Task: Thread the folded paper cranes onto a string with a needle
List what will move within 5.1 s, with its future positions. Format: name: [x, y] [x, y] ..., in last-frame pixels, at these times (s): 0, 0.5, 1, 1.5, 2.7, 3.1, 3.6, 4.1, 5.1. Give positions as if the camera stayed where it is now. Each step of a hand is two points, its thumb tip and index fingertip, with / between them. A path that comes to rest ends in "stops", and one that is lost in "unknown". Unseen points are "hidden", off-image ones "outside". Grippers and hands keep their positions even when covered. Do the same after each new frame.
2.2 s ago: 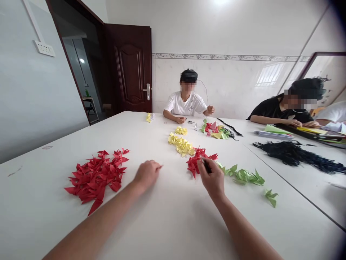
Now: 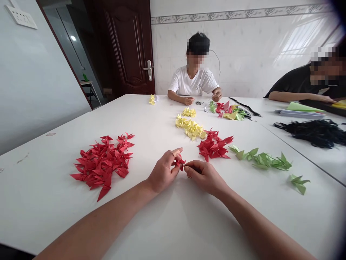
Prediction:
black thread snips: [194, 169] [192, 169] [193, 168] [195, 168] [221, 153] [220, 153] [216, 157] [206, 161] [200, 166]
red paper crane: [180, 163] [181, 165] [181, 164] [178, 163] [207, 153] [205, 153] [203, 156] hidden hidden
left hand: [179, 164]/[184, 150] [179, 165]/[187, 153] [179, 164]/[187, 152] [178, 164]/[179, 148] [179, 173]/[186, 162] [180, 174]/[186, 164] [179, 177]/[187, 167] [134, 142]/[135, 136] [164, 157]/[165, 158]
right hand: [185, 167]/[183, 171] [184, 166]/[185, 174] [183, 165]/[186, 173] [185, 166]/[185, 159] [212, 149]/[213, 155] [212, 149]/[214, 157] [208, 152]/[208, 153] [198, 159]/[199, 160] [192, 164]/[191, 163]

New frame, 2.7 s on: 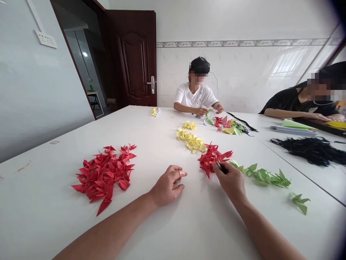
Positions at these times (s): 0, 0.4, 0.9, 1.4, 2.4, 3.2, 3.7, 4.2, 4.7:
black thread snips: [222, 168] [221, 168] [217, 173] [208, 176] [202, 180] [197, 184] [200, 179] [195, 198] [198, 199]
red paper crane: hidden hidden hidden hidden [169, 168] [184, 190] [184, 182] [179, 170] [183, 176]
left hand: [181, 187]/[188, 176] [182, 188]/[188, 178] [181, 192]/[189, 181] [137, 154]/[139, 147] [167, 170]/[168, 171] [185, 188]/[185, 186] [187, 181]/[189, 179] [181, 172]/[178, 165] [185, 177]/[185, 173]
right hand: [213, 164]/[215, 170] [213, 164]/[215, 172] [210, 167]/[210, 168] [200, 174]/[200, 175] [194, 179]/[193, 177] [187, 181]/[189, 189] [190, 176]/[190, 177] [187, 181]/[185, 192] [187, 180]/[187, 191]

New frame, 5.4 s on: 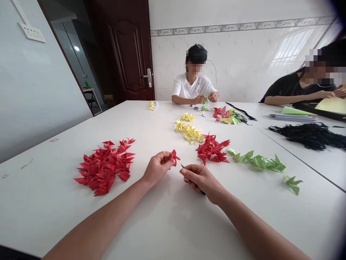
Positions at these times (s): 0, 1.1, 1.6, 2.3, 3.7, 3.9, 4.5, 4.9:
black thread snips: [193, 179] [232, 154] [210, 161] [206, 162] [198, 168] [197, 167] [192, 170] [193, 170]
red paper crane: [174, 157] [222, 154] hidden hidden hidden hidden hidden hidden
left hand: [176, 160]/[176, 157] [134, 151]/[131, 151] [134, 154]/[136, 151] [141, 151]/[147, 146] [174, 172]/[179, 167] [171, 169]/[178, 168] [169, 162]/[172, 155] [172, 173]/[179, 163]
right hand: [182, 169]/[182, 176] [224, 151]/[224, 150] [204, 158]/[201, 152] [203, 161]/[199, 157] [193, 168]/[190, 165] [192, 169]/[189, 165] [186, 170]/[183, 164] [188, 171]/[186, 166]

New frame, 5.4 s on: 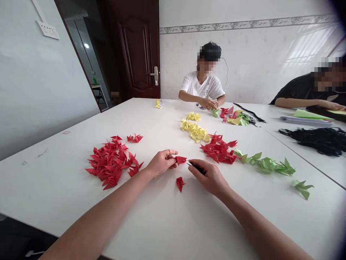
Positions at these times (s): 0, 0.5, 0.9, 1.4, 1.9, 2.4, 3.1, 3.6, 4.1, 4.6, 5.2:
black thread snips: [198, 168] [196, 171] [195, 171] [195, 171] [197, 169] [199, 168] [230, 151] [222, 155] [199, 166] [199, 167] [195, 169]
red paper crane: [181, 160] [184, 163] [184, 162] [183, 163] [184, 161] [184, 162] [221, 151] hidden hidden hidden hidden
red paper crane: [174, 165] [174, 165] [174, 165] [174, 165] [174, 165] [174, 165] [184, 159] [182, 162] [175, 157] [180, 162] [182, 163]
left hand: [178, 161]/[179, 154] [186, 164]/[187, 163] [186, 165]/[188, 164] [187, 165]/[188, 164] [185, 163]/[185, 162] [186, 164]/[185, 163] [185, 167]/[185, 165] [178, 162]/[182, 153] [177, 157]/[180, 158] [182, 162]/[184, 158] [183, 164]/[187, 161]
right hand: [190, 167]/[188, 163] [190, 170]/[185, 166] [189, 170]/[184, 168] [189, 169]/[184, 166] [192, 168]/[186, 165] [189, 168]/[189, 162] [221, 149]/[220, 150] [214, 152]/[214, 152] [192, 165]/[191, 160] [192, 165]/[188, 164] [190, 168]/[187, 170]

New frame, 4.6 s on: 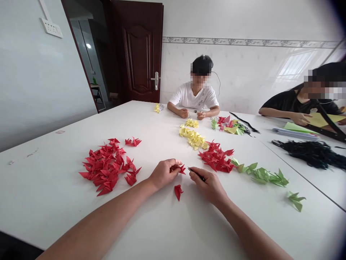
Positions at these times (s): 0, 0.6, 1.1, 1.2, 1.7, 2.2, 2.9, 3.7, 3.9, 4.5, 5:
black thread snips: [198, 175] [194, 177] [194, 178] [194, 176] [196, 179] [242, 161] [197, 176] [194, 181] [194, 181] [194, 182] [198, 178]
red paper crane: [182, 170] [183, 171] [183, 172] [183, 170] [185, 176] [233, 157] hidden hidden hidden hidden hidden
red paper crane: [178, 191] [178, 191] [178, 191] [178, 191] [178, 191] [178, 191] [180, 171] [181, 174] [181, 175] [181, 176] [183, 174]
left hand: [181, 169]/[183, 165] [182, 172]/[186, 168] [182, 172]/[185, 168] [182, 171]/[185, 167] [184, 174]/[187, 167] [172, 194]/[188, 185] [184, 177]/[184, 167] [186, 182]/[187, 170] [186, 183]/[187, 171] [186, 183]/[187, 171] [187, 179]/[187, 167]
right hand: [191, 172]/[187, 171] [189, 175]/[186, 177] [189, 176]/[186, 178] [190, 176]/[185, 177] [188, 175]/[187, 177] [236, 157]/[235, 159] [189, 174]/[187, 170] [189, 180]/[185, 182] [189, 181]/[186, 183] [188, 181]/[185, 183] [193, 178]/[187, 171]

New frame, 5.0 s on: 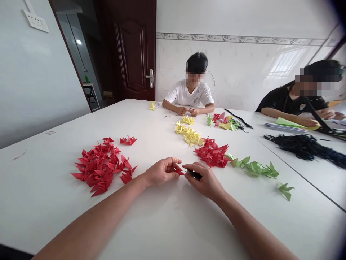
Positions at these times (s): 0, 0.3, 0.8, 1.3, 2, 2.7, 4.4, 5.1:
black thread snips: [194, 174] [192, 176] [192, 176] [190, 177] [191, 177] [210, 165] [194, 172] [201, 168]
red paper crane: [179, 171] [180, 173] [179, 171] [178, 170] [178, 170] [199, 157] hidden hidden
red paper crane: [128, 141] [128, 141] [128, 141] [128, 141] [128, 141] [128, 141] [134, 147] [185, 165]
left hand: [182, 176]/[183, 164] [182, 175]/[183, 164] [182, 175]/[183, 165] [182, 174]/[184, 165] [181, 174]/[184, 166] [181, 176]/[182, 167] [138, 154]/[137, 150] [180, 161]/[180, 147]
right hand: [188, 175]/[182, 168] [186, 178]/[180, 171] [187, 177]/[180, 172] [184, 178]/[179, 171] [184, 178]/[180, 170] [203, 161]/[200, 159] [189, 172]/[183, 170] [193, 163]/[190, 168]

